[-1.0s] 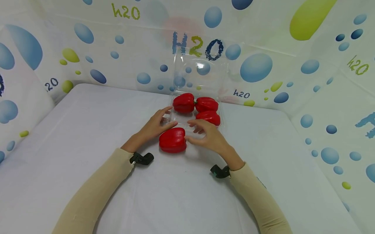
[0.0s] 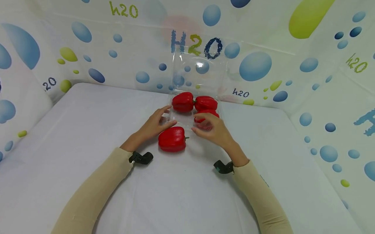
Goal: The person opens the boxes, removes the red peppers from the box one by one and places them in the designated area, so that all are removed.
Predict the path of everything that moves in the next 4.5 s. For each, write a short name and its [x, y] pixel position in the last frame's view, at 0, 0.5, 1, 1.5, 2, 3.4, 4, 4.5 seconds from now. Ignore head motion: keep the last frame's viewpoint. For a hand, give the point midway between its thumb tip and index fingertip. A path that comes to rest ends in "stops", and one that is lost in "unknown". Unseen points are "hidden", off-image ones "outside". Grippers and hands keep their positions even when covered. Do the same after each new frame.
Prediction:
right hand: [190, 124] [193, 123] [197, 120] [200, 117] [203, 116] [204, 117] [203, 117] [201, 115]

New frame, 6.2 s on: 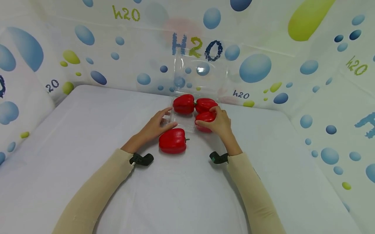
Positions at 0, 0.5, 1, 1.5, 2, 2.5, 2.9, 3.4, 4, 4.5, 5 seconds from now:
red bell pepper: [206, 122] [206, 121] [206, 121] [206, 121] [208, 118] [208, 120] [208, 119] [209, 119] [210, 117] stops
right hand: [200, 116] [200, 116] [200, 116] [200, 116] [202, 113] [202, 114] [203, 113] [204, 113] [206, 111] [208, 110] [210, 110]

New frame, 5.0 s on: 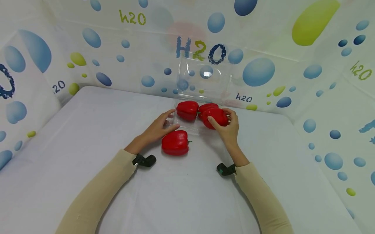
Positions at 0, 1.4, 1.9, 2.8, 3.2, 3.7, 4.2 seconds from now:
red bell pepper: [214, 118] [218, 123] [216, 129] [210, 140] [208, 142] [206, 143] [205, 143]
right hand: [213, 113] [215, 119] [212, 125] [204, 136] [203, 138] [200, 138] [198, 137]

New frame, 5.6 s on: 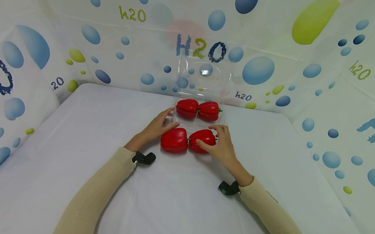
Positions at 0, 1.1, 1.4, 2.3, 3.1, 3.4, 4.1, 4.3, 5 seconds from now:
right hand: [199, 134] [207, 126] [208, 124] [210, 117] [212, 111] [213, 108] [208, 108] [207, 108] [206, 111]

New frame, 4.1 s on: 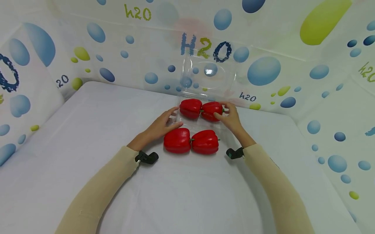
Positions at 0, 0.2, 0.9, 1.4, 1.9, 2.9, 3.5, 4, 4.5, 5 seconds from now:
right hand: [212, 108] [210, 108] [210, 112] [210, 113] [210, 113] [212, 114] [212, 116] stops

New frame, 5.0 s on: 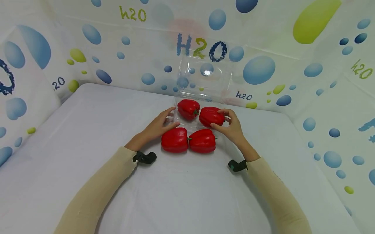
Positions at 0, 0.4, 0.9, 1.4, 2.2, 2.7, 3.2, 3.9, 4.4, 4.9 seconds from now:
red bell pepper: [212, 117] [213, 116] [215, 115] [216, 115] [218, 115] [217, 117] [217, 118] [215, 119] [211, 122] [206, 125]
right hand: [211, 117] [212, 116] [215, 115] [216, 115] [219, 115] [219, 117] [219, 119] [217, 120] [214, 123] [209, 127]

